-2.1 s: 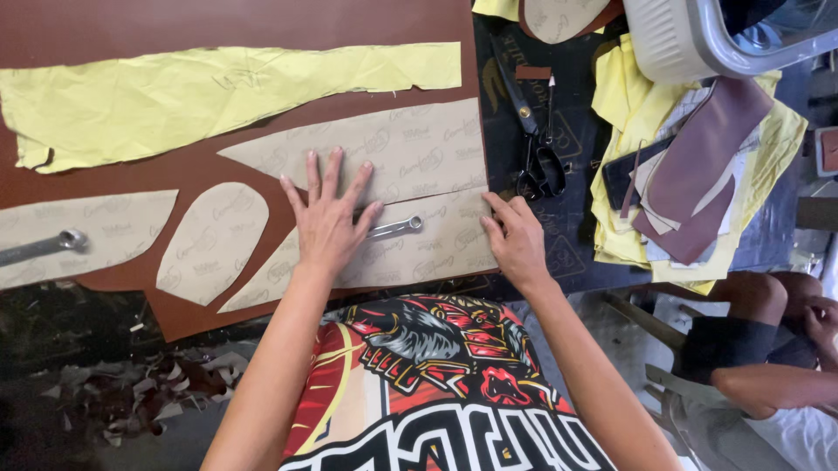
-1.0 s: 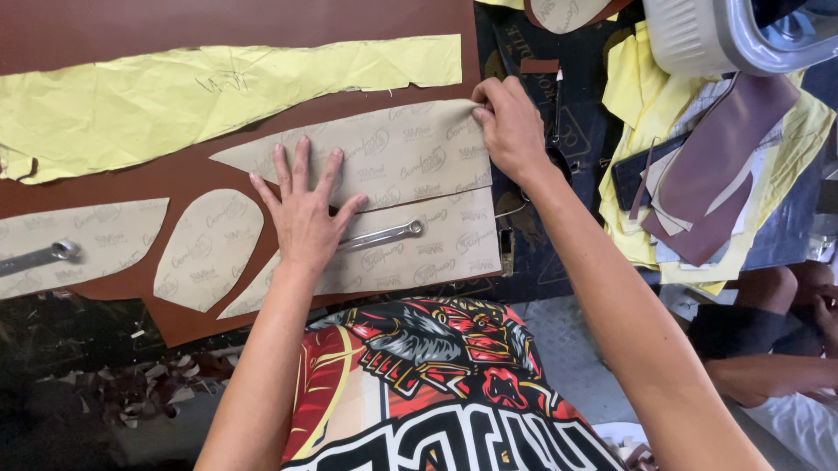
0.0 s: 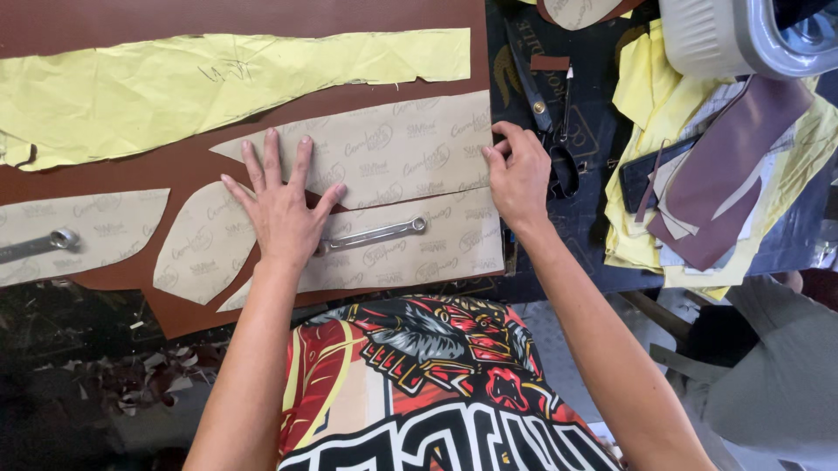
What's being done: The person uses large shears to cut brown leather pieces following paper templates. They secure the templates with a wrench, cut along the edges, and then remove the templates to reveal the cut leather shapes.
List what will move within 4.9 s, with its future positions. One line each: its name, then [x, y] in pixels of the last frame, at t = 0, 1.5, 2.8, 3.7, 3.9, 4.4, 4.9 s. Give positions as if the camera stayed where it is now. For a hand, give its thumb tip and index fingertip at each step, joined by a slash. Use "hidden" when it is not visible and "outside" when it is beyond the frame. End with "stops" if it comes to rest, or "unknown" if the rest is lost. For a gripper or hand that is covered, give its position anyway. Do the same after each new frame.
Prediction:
large black shears: [547, 128] [549, 137] [525, 271] [511, 272] stops
left hand: [343, 190]/[308, 141] [361, 310]/[359, 293] [417, 298]/[421, 289] [389, 295]/[395, 282] [389, 296]/[396, 283] [396, 296]/[402, 283] [411, 295]/[418, 283]
right hand: [486, 151]/[496, 128] [555, 179]/[550, 171] [592, 269]/[560, 272] [567, 278]/[548, 280] [563, 281]/[545, 284] [570, 284]/[549, 285] [572, 284]/[551, 284]

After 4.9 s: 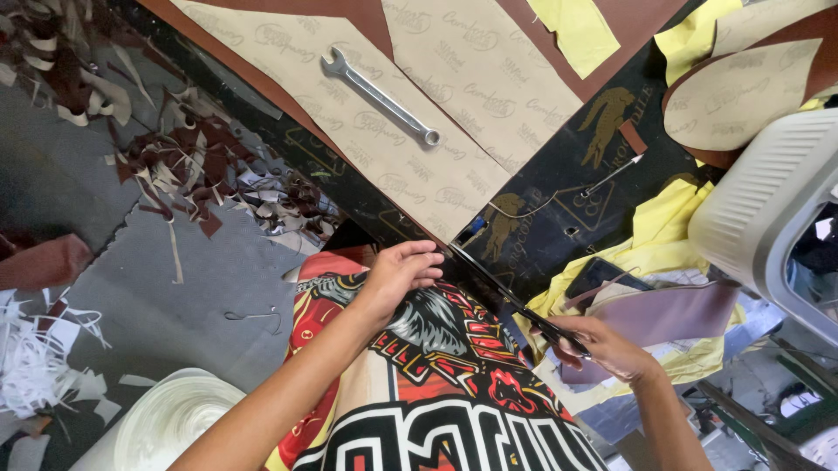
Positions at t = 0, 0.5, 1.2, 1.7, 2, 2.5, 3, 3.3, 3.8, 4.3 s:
large black shears: [516, 302] [517, 303] [504, 295] [501, 293] [493, 288] [480, 284] [463, 274] [459, 274] [459, 268] [445, 262]
thin brown leather strip: hidden hidden [422, 237] [424, 242] [425, 241] [426, 245] [421, 247] [418, 251] [410, 245] [393, 241]
left hand: [427, 256]/[433, 248] [420, 251]/[426, 242] [439, 252]/[442, 257] [438, 254]/[442, 260] [439, 255]/[441, 260] [439, 262]/[440, 267] [437, 273]/[439, 278] [433, 280]/[434, 285] [427, 298]/[421, 294] [407, 302]/[401, 302]
right hand: [562, 348]/[537, 334] [558, 342]/[541, 339] [549, 328]/[526, 313] [546, 326]/[524, 314] [542, 330]/[516, 314] [524, 324]/[502, 311] [499, 318]/[485, 305] [495, 317]/[482, 304] [489, 309]/[474, 297] [473, 300]/[459, 285]

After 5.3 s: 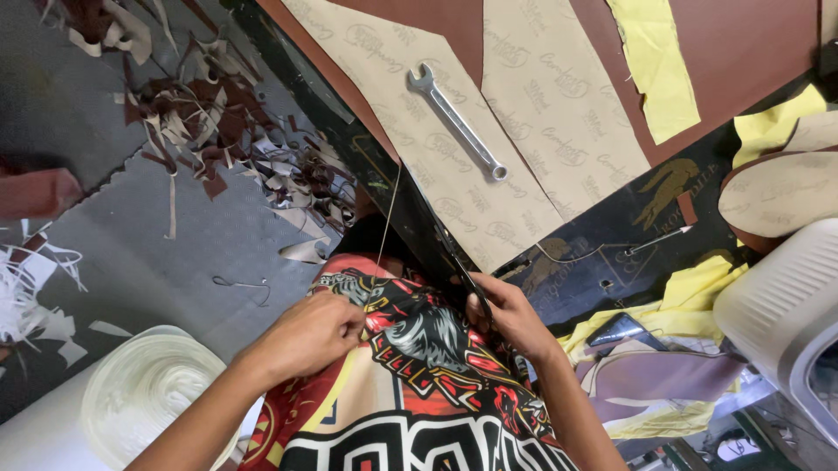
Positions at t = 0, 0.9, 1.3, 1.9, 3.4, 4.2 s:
large black shears: [454, 256] [443, 231] [443, 253] [439, 248] [420, 216] [391, 186]
thin brown leather strip: [388, 222] [362, 195] [381, 181] [382, 190] [361, 189] [354, 184]
left hand: [356, 334]/[347, 335] [289, 353]/[280, 351] [395, 204]/[375, 191] [385, 206]/[383, 213] [378, 243]/[376, 250] [377, 250]/[372, 256]
right hand: [468, 296]/[453, 281] [460, 267]/[441, 256] [465, 294]/[447, 281] [466, 292]/[448, 277] [446, 253]/[431, 239] [417, 224]/[402, 211]

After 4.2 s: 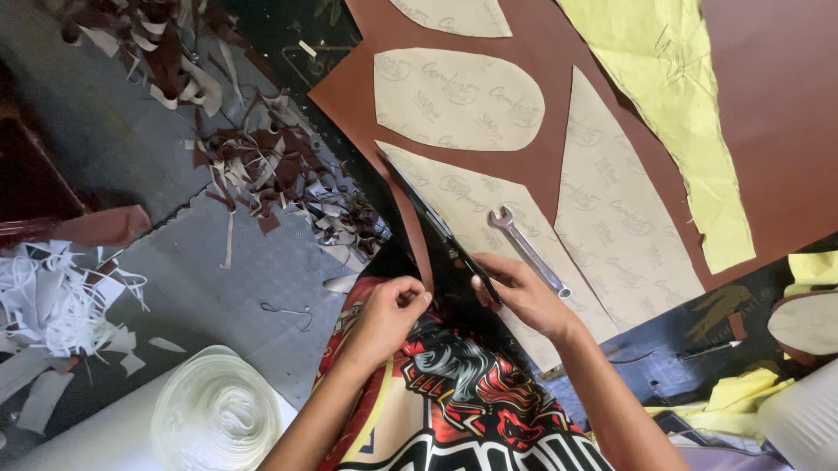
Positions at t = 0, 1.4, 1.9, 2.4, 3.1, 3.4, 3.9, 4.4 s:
large black shears: [450, 241] [402, 179] [412, 247] [515, 318] [600, 318] [602, 315] [603, 304] [603, 296]
thin brown leather strip: [414, 233] [387, 214] [352, 283] hidden hidden hidden hidden hidden
left hand: [429, 296]/[423, 301] [426, 316]/[419, 321] [346, 304]/[342, 302] [404, 246]/[403, 229] [517, 277]/[547, 228] stops
right hand: [472, 280]/[457, 263] [430, 224]/[417, 217] [440, 281]/[424, 266] [545, 371]/[527, 350] [635, 376]/[611, 354] [634, 375]/[613, 352] [634, 360]/[611, 341] [631, 348]/[612, 328]

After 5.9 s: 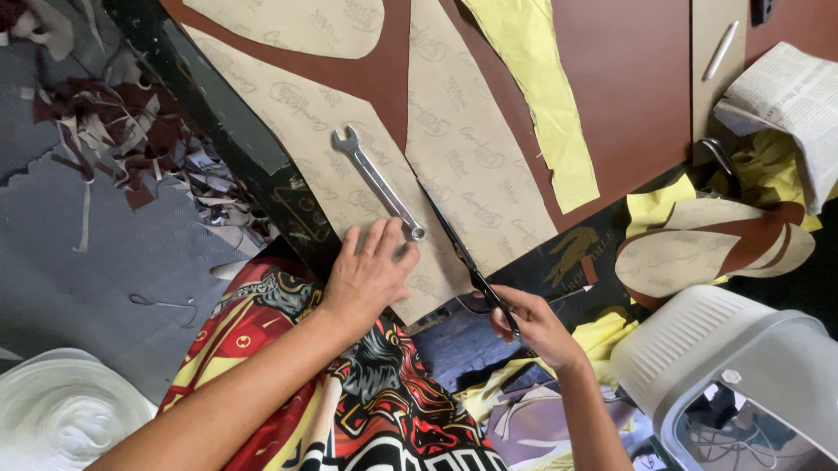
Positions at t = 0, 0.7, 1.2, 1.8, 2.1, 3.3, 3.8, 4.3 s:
large black shears: [465, 256] [456, 240] [453, 236] [435, 218] [435, 217] [444, 165] [438, 172] [421, 180]
left hand: [406, 292]/[410, 244] [406, 294]/[411, 247] [357, 213]/[327, 151] [354, 221]/[324, 151] [355, 221]/[323, 151] [303, 190]/[257, 131] [298, 190]/[241, 128] [295, 193]/[252, 127]
right hand: [497, 311]/[476, 292] [477, 285]/[463, 271] [474, 282]/[462, 273] [460, 262]/[446, 250] [460, 265]/[445, 253] [503, 191]/[477, 178] [499, 199]/[467, 191] [481, 208]/[448, 199]

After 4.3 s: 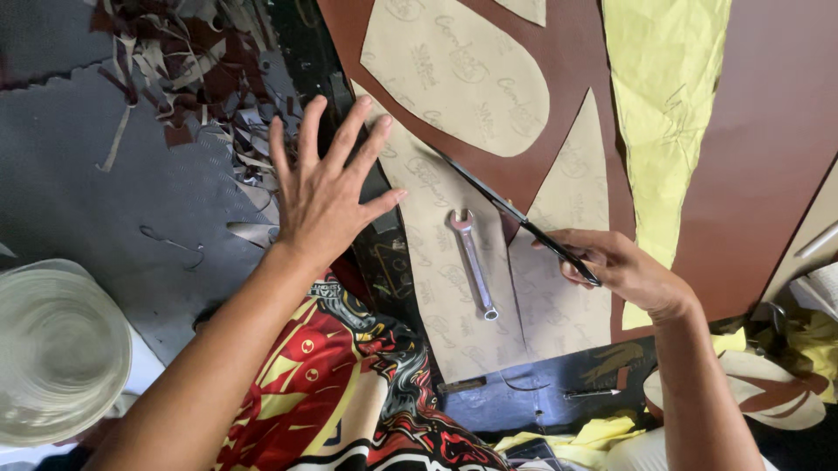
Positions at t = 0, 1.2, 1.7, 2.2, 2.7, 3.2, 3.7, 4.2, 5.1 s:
large black shears: [520, 218] [490, 213] [472, 197] [466, 189] [529, 202] [565, 302] [545, 313] [560, 325] [562, 302]
small silver wrench: [474, 264] [474, 264] [474, 264] [474, 264] [474, 264] [474, 264] [496, 262] [483, 23] outside
tapered beige template with matching leather piece: [458, 266] [458, 266] [458, 266] [458, 266] [458, 266] [458, 266] [458, 266] [458, 266] [459, 198]
left hand: [401, 197]/[385, 121] [413, 203]/[374, 111] [411, 206]/[376, 110] [408, 207]/[378, 116] [402, 204]/[365, 117] [378, 178]/[399, 138] [483, 235]/[491, 231] [432, 20]/outside [415, 113]/[445, 100]
right hand: [575, 268]/[540, 246] [529, 258]/[501, 238] [506, 250]/[480, 222] [496, 234]/[486, 208] [548, 272]/[524, 249] [533, 360]/[541, 336] [519, 332]/[542, 330] [512, 343]/[540, 342] [460, 282]/[464, 290]

